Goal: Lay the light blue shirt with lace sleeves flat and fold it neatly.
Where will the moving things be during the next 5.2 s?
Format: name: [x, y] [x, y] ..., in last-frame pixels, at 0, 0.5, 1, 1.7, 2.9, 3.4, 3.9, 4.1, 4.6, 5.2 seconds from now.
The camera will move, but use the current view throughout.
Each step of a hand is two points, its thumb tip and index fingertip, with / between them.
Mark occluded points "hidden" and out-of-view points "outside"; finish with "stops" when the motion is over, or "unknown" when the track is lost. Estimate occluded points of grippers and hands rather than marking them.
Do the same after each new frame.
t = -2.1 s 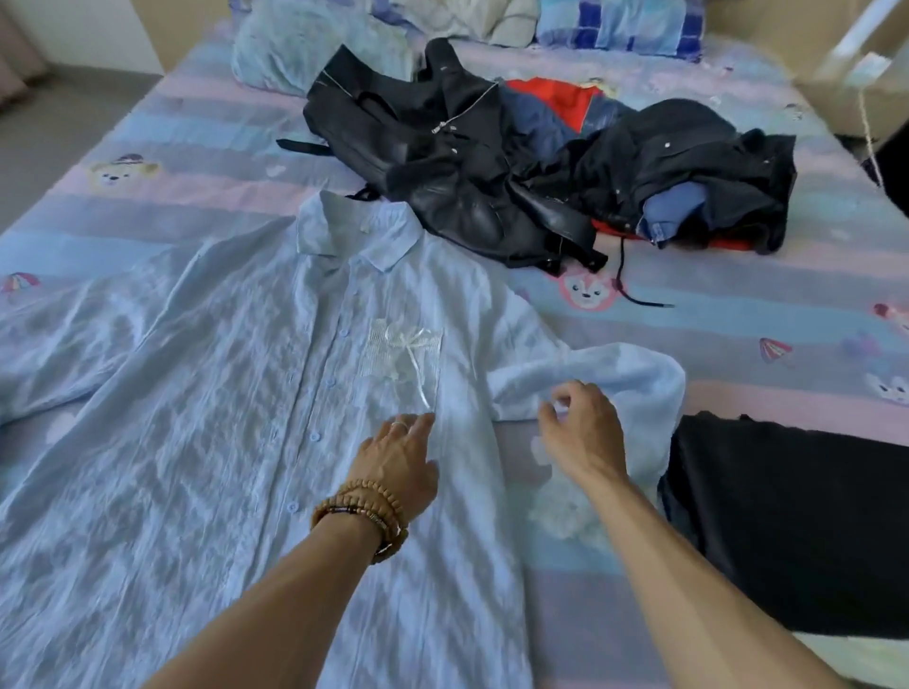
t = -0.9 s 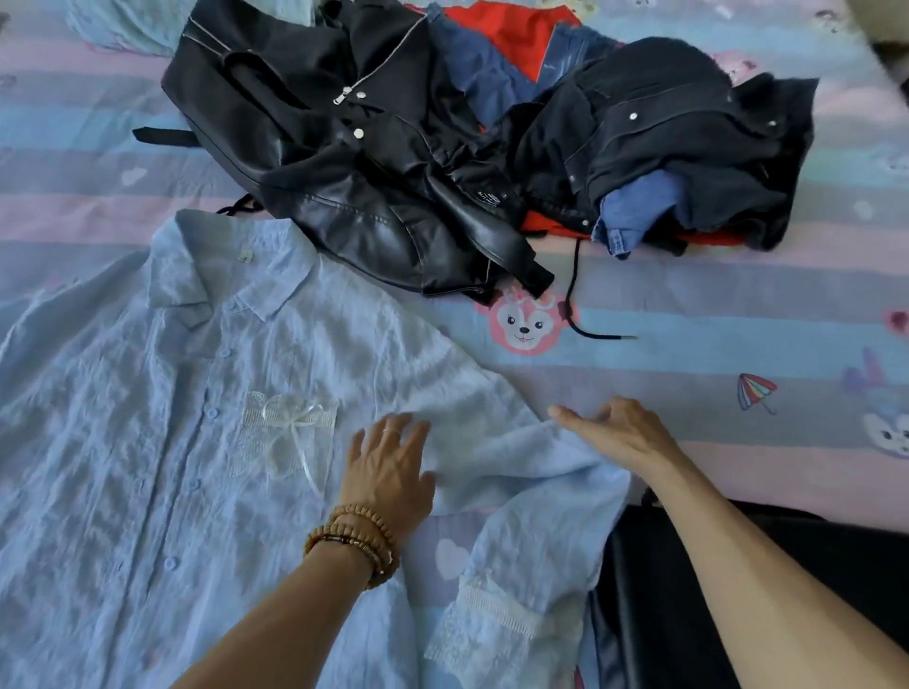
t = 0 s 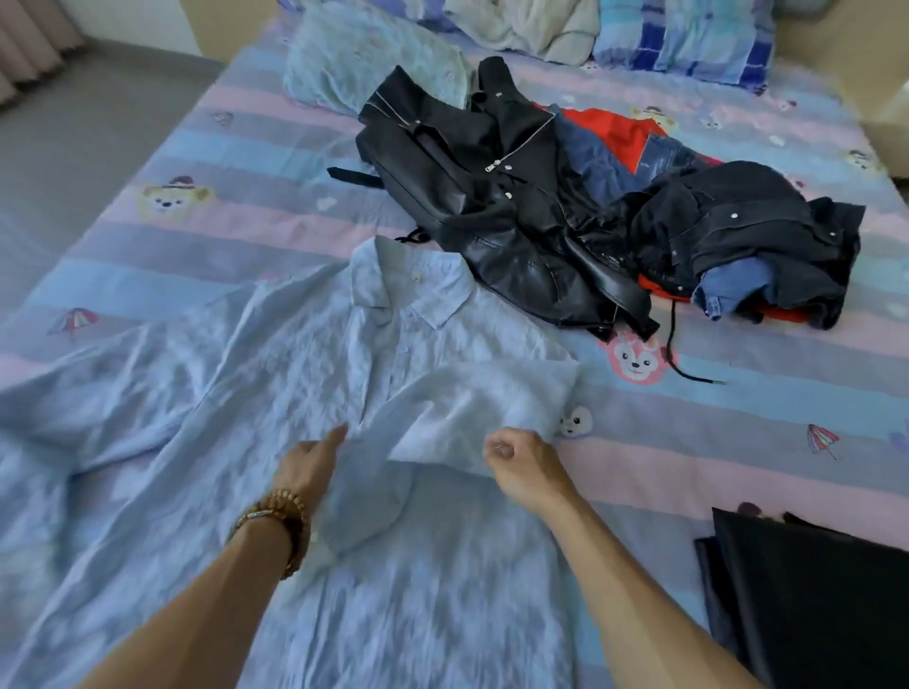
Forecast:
light blue shirt with lace sleeves: [334, 511] [356, 504] [372, 483] [368, 481] [369, 471] [348, 498] [347, 481] [320, 490] [334, 478] [359, 489]
left hand: [344, 419]/[331, 447] [252, 416]/[241, 413] [448, 492]/[427, 443] [557, 468]/[528, 430] [407, 402]/[368, 369] [262, 456]/[256, 434] outside outside [233, 457]/[251, 403] [321, 477]/[335, 416]
right hand: [485, 452]/[476, 458] [385, 499]/[377, 436] [526, 396]/[535, 392] [565, 341]/[570, 337] [393, 299]/[398, 281] [311, 410]/[315, 397] outside/[65, 482] [40, 456]/[40, 456] [374, 432]/[377, 445] [476, 459]/[467, 454]

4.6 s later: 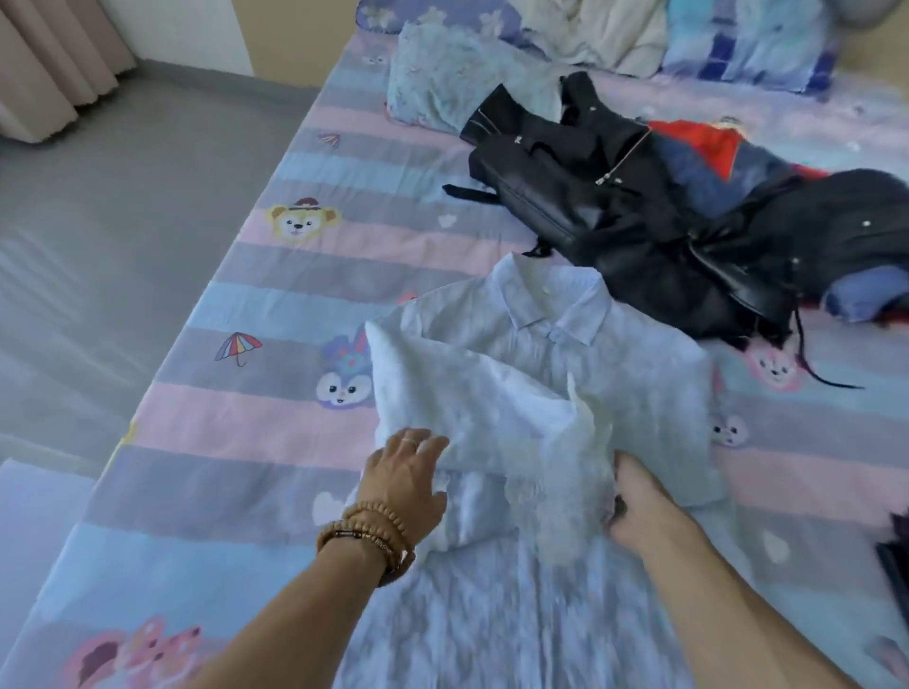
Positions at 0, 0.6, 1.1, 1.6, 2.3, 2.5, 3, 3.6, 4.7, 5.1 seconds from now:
light blue shirt with lace sleeves: [540, 497] [543, 505] [542, 506] [489, 472] [503, 508] [499, 519] [561, 525] [569, 522] [553, 436] [562, 435]
left hand: [444, 480]/[446, 424] [511, 496]/[513, 434] [436, 467]/[434, 407] [354, 448]/[356, 454] [348, 559]/[326, 541] [325, 631]/[301, 641] outside [520, 617]/[493, 608] [527, 400]/[476, 364] [527, 398]/[472, 366]
right hand: [575, 449]/[562, 461] [659, 472]/[650, 467] [597, 446]/[607, 429] [374, 329]/[387, 334] [386, 403]/[336, 397] [403, 400]/[392, 408] [501, 366]/[483, 367] [516, 358]/[503, 349] [473, 271]/[479, 276] [473, 354]/[463, 352]

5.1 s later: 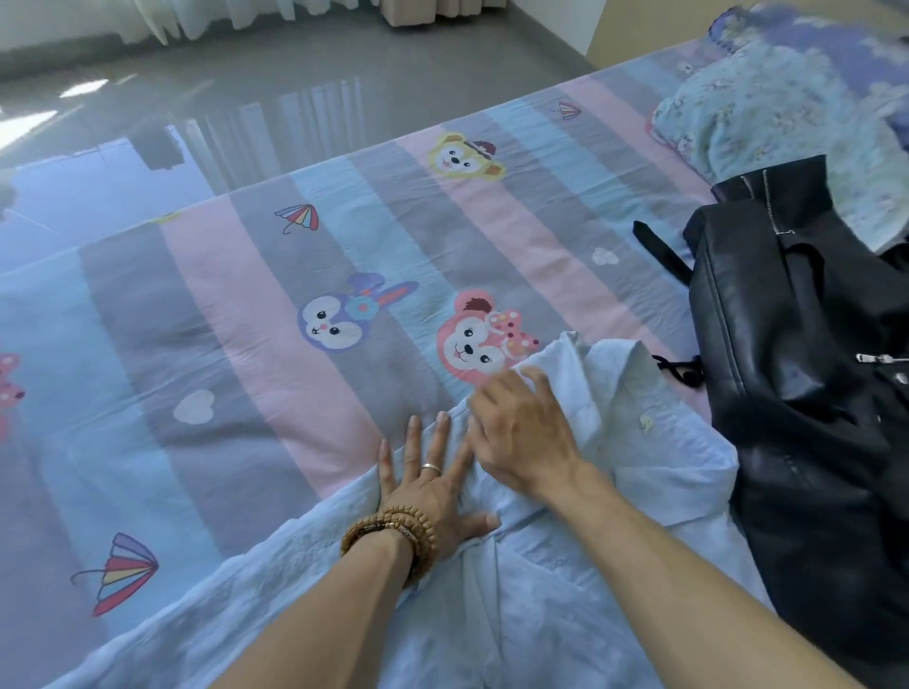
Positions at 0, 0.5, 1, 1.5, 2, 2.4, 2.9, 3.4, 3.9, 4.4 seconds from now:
light blue shirt with lace sleeves: [483, 597] outside outside outside outside outside outside [351, 654] [326, 679] outside
left hand: [496, 513]/[471, 419] [173, 669]/[113, 672] outside outside outside outside outside outside/[328, 645] outside/[306, 674] outside
right hand: [478, 408]/[477, 397] [299, 575]/[347, 488] outside outside outside outside [476, 572]/[471, 569] [471, 630]/[492, 551] outside outside

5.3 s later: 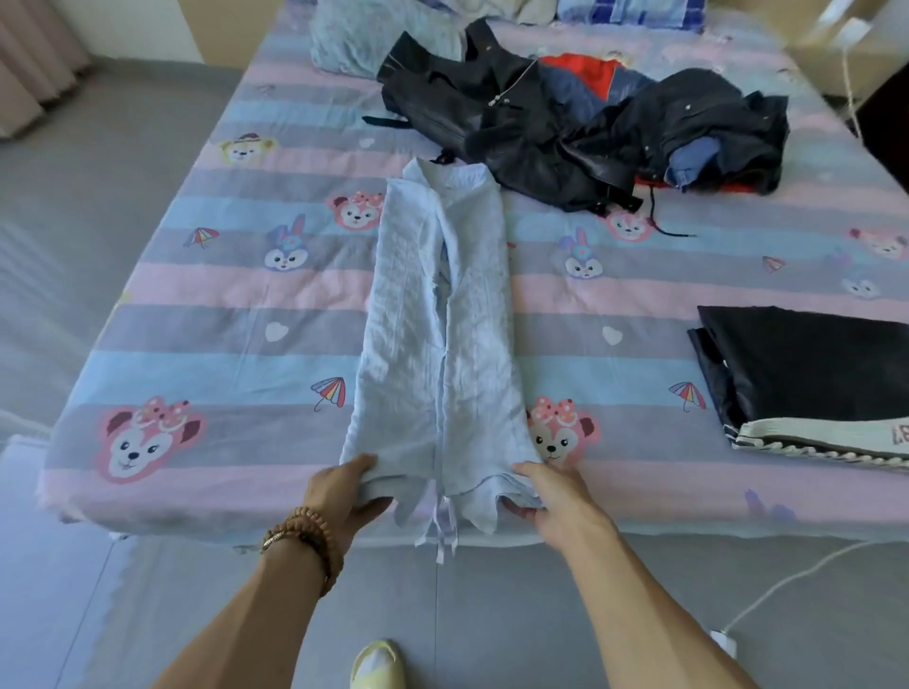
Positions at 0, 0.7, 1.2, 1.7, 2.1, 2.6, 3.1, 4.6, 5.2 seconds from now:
light blue shirt with lace sleeves: [442, 341] [432, 259] [433, 257] [436, 249] [442, 261] [452, 252] [444, 242] [511, 205] outside
left hand: [376, 461]/[377, 468] [398, 257]/[408, 266] [382, 268]/[381, 271] [380, 315]/[369, 292] [376, 371]/[399, 342] [385, 315]/[390, 322] [394, 220]/[391, 217] [464, 210]/[451, 208] outside
right hand: [511, 473]/[517, 463] [480, 270]/[477, 267] [495, 267]/[489, 271] [498, 306]/[496, 301] [518, 369]/[493, 346] [531, 316]/[535, 305] [507, 230]/[509, 220] [562, 227]/[563, 241] outside

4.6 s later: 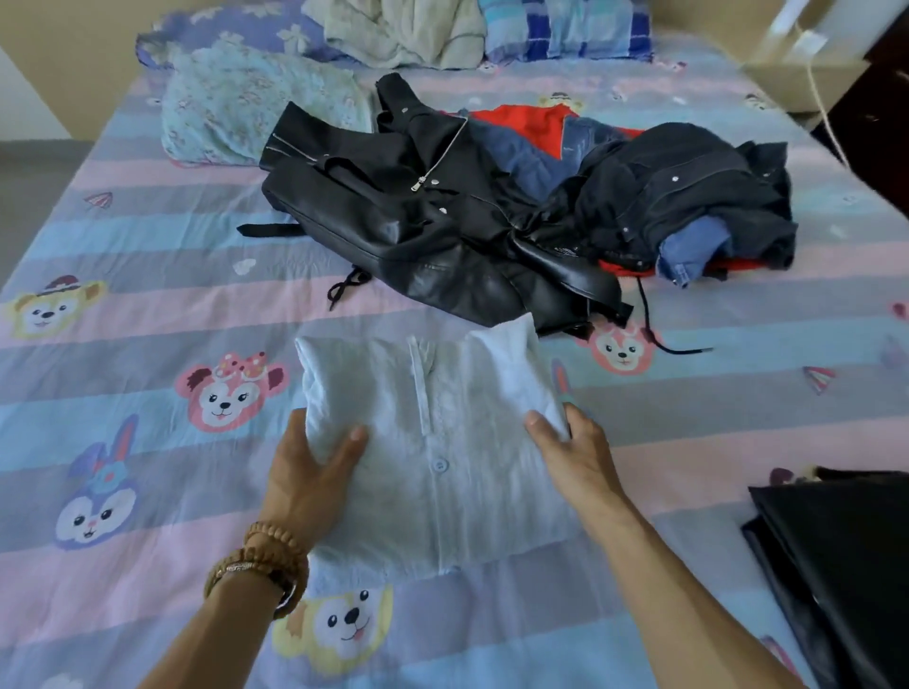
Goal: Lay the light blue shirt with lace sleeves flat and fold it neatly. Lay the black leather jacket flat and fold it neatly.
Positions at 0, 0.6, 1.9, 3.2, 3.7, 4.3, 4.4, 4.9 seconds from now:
light blue shirt with lace sleeves: [438, 455] outside outside stops
black leather jacket: [433, 220] [433, 220] [433, 220] [450, 336] [477, 406] [347, 496] [330, 538] [269, 540]
left hand: [364, 424]/[343, 417] outside [815, 410]/[797, 401] [545, 409]/[517, 408] unknown
right hand: [531, 414]/[536, 434] outside outside/[902, 369] [580, 478]/[574, 429] outside/[864, 317] unknown

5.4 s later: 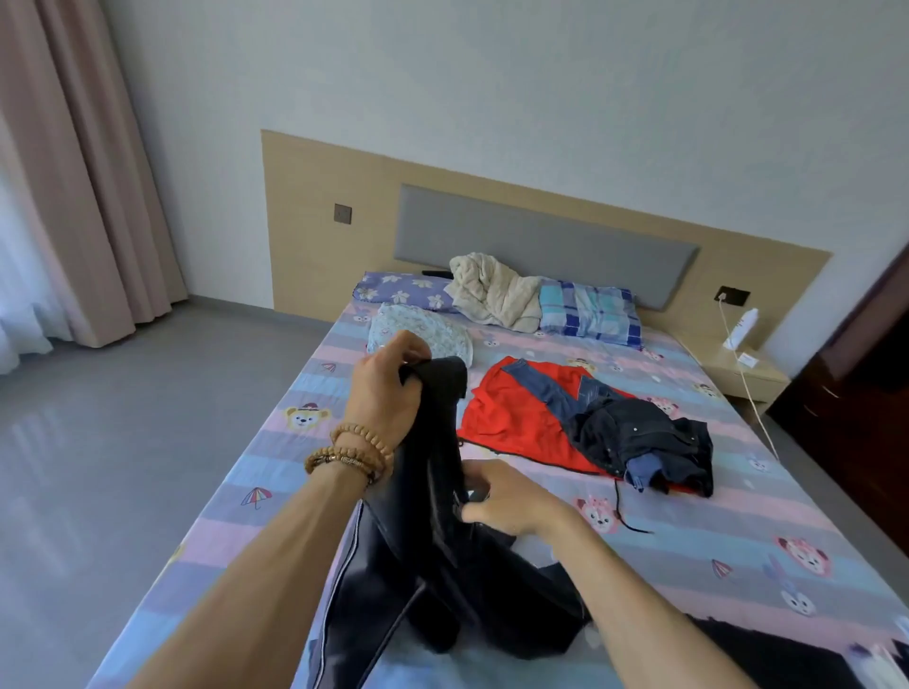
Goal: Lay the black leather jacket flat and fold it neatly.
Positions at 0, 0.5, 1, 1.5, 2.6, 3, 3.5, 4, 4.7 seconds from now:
black leather jacket: [433, 547] [465, 517] [477, 621] [436, 654] outside outside [493, 560] [465, 559] [419, 534]
left hand: [397, 382]/[421, 361] [338, 360]/[346, 338] [407, 503]/[412, 499] [369, 470]/[367, 471] [462, 486]/[460, 470] [535, 455]/[484, 463] [470, 446]/[439, 451] [412, 534]/[391, 507] [327, 520]/[311, 535]
right hand: [463, 512]/[440, 498] [516, 429]/[528, 413] [509, 472]/[513, 454] [520, 577]/[516, 548] [661, 568]/[671, 545] [721, 517]/[733, 513] [548, 465]/[556, 466] [461, 520]/[463, 505] [361, 489]/[358, 488]

